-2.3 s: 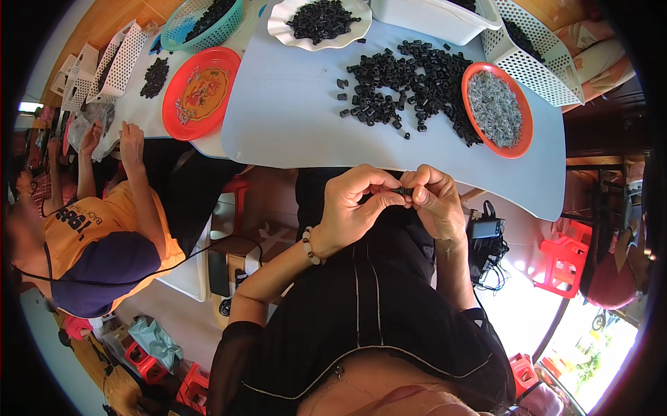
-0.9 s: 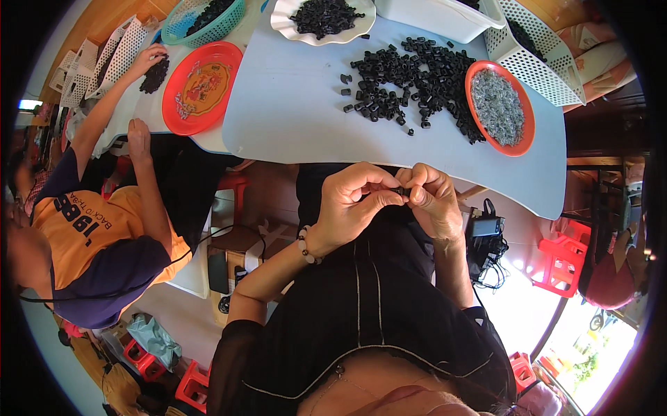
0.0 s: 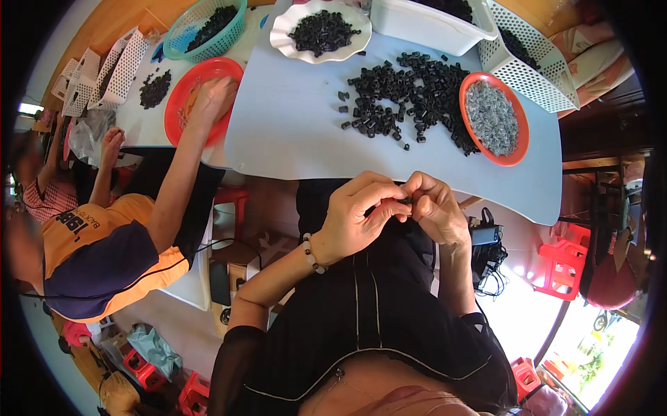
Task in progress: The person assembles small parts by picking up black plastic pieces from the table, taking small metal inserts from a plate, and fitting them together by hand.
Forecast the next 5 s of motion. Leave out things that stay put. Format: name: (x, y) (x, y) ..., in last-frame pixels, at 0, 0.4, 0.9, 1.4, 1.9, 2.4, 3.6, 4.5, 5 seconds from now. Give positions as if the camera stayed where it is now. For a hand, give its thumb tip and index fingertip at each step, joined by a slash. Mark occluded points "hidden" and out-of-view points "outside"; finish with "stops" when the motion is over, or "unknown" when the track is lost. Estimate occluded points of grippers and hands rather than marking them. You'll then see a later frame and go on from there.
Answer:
black plastic clip assembly: (405, 202) (408, 196) (405, 187) (518, 44) hidden hidden hidden hidden hidden
black plastic piece: hidden hidden hidden hidden (436, 103) (398, 150) (389, 174) (438, 135) hidden
left hand: (403, 207)/(403, 197) (407, 200)/(405, 190) (406, 198)/(404, 184) (382, 176)/(384, 172) (389, 180)/(387, 178) (397, 174)/(394, 153) (395, 181)/(395, 166) (438, 141)/(440, 136) (509, 127)/(503, 126)
right hand: (425, 200)/(408, 198) (423, 194)/(394, 188) (414, 190)/(399, 183) (517, 43)/(524, 41) (439, 104)/(443, 100) (408, 151)/(408, 144) (497, 118)/(500, 116) (513, 120)/(505, 113) (515, 127)/(511, 114)

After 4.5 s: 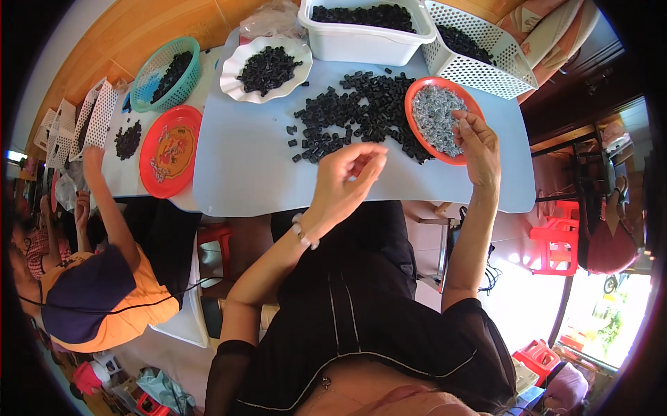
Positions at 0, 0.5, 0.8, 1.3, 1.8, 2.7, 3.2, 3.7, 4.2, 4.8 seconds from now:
black plastic piece: (382, 153) hidden hidden hidden hidden (371, 174) (354, 183) (344, 187) stops
small metal spring insert: (456, 121) (459, 121) (454, 119) (457, 120) (444, 136) (379, 172) (356, 181) (344, 187) stops
left hand: (383, 159)/(385, 153) (456, 129)/(452, 128) (452, 125)/(448, 123) (456, 122)/(452, 125) (444, 137)/(441, 140) (372, 184)/(369, 171) (358, 188)/(354, 177) (348, 194)/(342, 184) stops
right hand: (462, 120)/(453, 115) (464, 127)/(459, 115) (458, 125)/(459, 112) (461, 127)/(462, 124) (453, 138)/(452, 139) (381, 171)/(380, 163) (364, 195)/(363, 178) (388, 162)/(387, 154) (363, 172)/(362, 164) (367, 172)/(368, 166)

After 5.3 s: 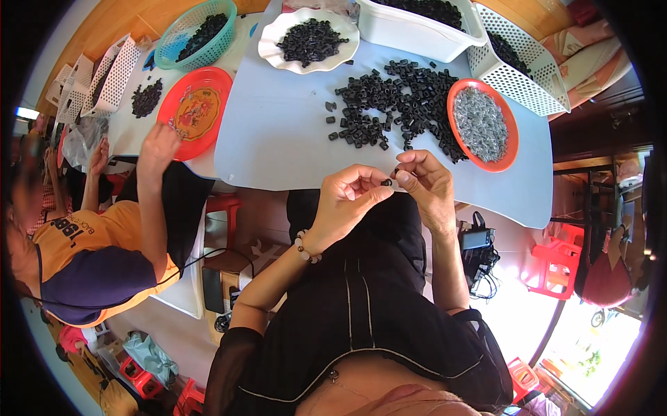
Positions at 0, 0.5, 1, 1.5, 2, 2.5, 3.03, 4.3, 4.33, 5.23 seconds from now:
black plastic piece: (387, 183) (398, 191) (398, 199) (397, 216) (390, 206) (388, 212) (386, 208) (379, 207) (379, 207) (377, 217)
black plastic piece: (396, 172) (412, 187) (406, 200) (403, 216) (397, 206) (392, 212) (391, 206) (389, 206) (389, 206) (381, 217)
left hand: (388, 192)/(387, 179) (398, 200)/(397, 187) (395, 206)/(394, 194) (386, 217)/(397, 207) (385, 208)/(387, 200) (379, 211)/(387, 205) (383, 214)/(381, 205) (379, 216)/(382, 205) (379, 216)/(381, 204) (370, 216)/(373, 211)
right hand: (400, 170)/(399, 166) (417, 187)/(413, 180) (408, 203)/(415, 200) (401, 219)/(407, 215) (404, 204)/(402, 204) (393, 215)/(401, 215) (399, 198)/(395, 199) (401, 201)/(396, 205) (401, 201)/(397, 206) (381, 218)/(389, 217)

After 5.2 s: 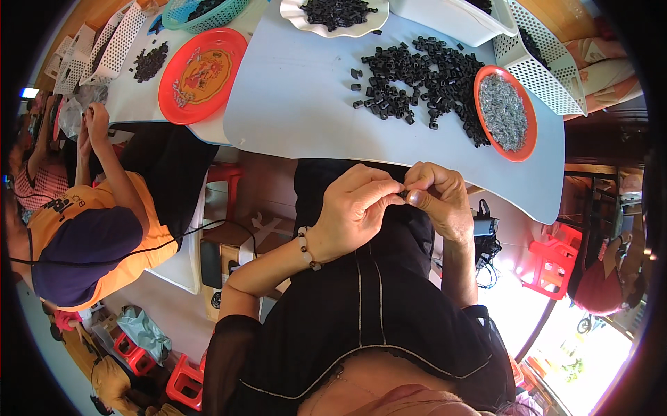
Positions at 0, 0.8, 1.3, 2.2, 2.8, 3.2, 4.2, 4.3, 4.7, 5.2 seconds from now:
black plastic piece: (401, 193) (386, 157) (379, 148) (385, 144) (420, 156) (442, 163) (442, 173) (442, 177) (439, 175) (444, 166)
black plastic piece: (406, 193) (414, 136) (410, 130) stops
black plastic piece: hidden hidden hidden (427, 111) (439, 141) (455, 159) (445, 174) (443, 179) (439, 176) (448, 166)
left hand: (393, 192)/(398, 186) (389, 163)/(385, 155) (382, 154)/(377, 145) (387, 152)/(385, 143) (418, 164)/(417, 151) (441, 169)/(440, 156) (434, 175)/(441, 164) (431, 179)/(442, 168) (429, 176)/(439, 167) (442, 171)/(448, 157)
right hand: (405, 195)/(412, 195) (414, 143)/(421, 136) (418, 113)/(417, 109) (432, 116)/(430, 113) (443, 144)/(442, 138) (459, 162)/(454, 154) (445, 179)/(448, 173) (445, 184)/(447, 177) (439, 178)/(440, 173) (466, 161)/(430, 161)

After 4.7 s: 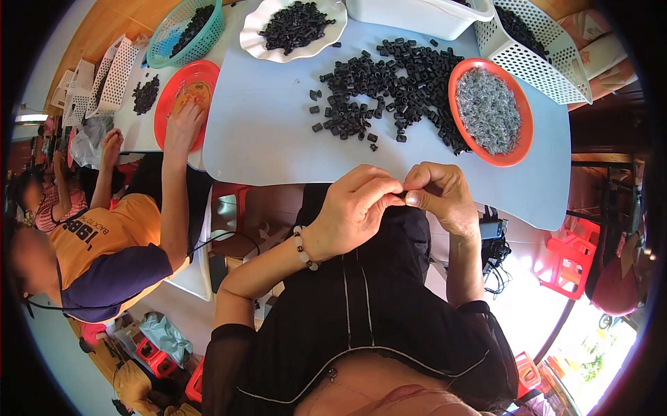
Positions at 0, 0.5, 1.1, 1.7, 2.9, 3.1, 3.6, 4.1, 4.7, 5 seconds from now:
black plastic piece: hidden hidden hidden hidden (409, 115) (388, 143) (384, 153) (382, 155) (379, 153) (388, 157)
left hand: (392, 196)/(398, 187) (401, 192)/(403, 178) (397, 191)/(403, 179) (384, 166)/(385, 158) (384, 159)/(383, 149) (390, 160)/(386, 141) (387, 159)/(385, 150) (383, 162)/(385, 149) (379, 160)/(381, 147) (387, 164)/(389, 153)
right hand: (405, 197)/(406, 191) (427, 179)/(392, 180) (409, 180)/(389, 179) (471, 77)/(467, 72) (416, 114)/(419, 110) (397, 142)/(399, 140) (473, 125)/(476, 116) (500, 126)/(503, 125) (493, 97)/(495, 92) (500, 108)/(500, 102)

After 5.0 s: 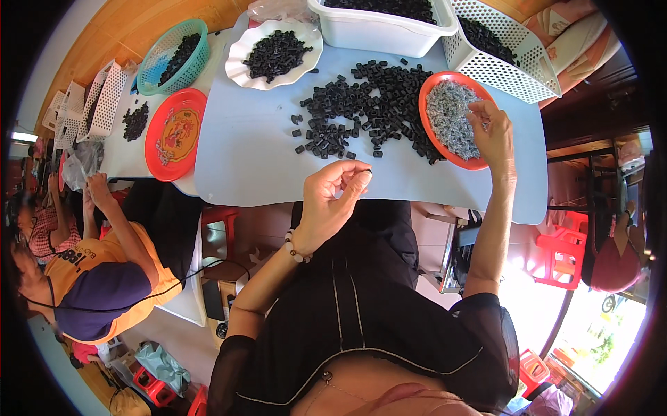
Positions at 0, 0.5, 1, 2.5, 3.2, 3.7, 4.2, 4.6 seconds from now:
black plastic piece: (368, 171) (368, 178) (372, 180) (377, 187) (360, 182) (366, 181) (375, 191) (377, 193)
small metal spring insert: hidden hidden (462, 112) (381, 186) (361, 182) (367, 181) hidden hidden
black plastic piece: hidden hidden hidden hidden (379, 147) (384, 171) (387, 190) (388, 193)
left hand: (367, 177)/(368, 168) (366, 185)/(368, 175) (369, 186)/(371, 176) (381, 193)/(381, 183) (361, 188)/(359, 180) (366, 189)/(364, 177) (375, 201)/(372, 185) (375, 200)/(374, 188)
right hand: (471, 115)/(471, 109) (466, 120)/(469, 115) (467, 116)/(469, 109) (382, 183)/(385, 159) (391, 148)/(384, 141) (390, 170)/(385, 163) (390, 193)/(386, 184) (391, 193)/(391, 190)

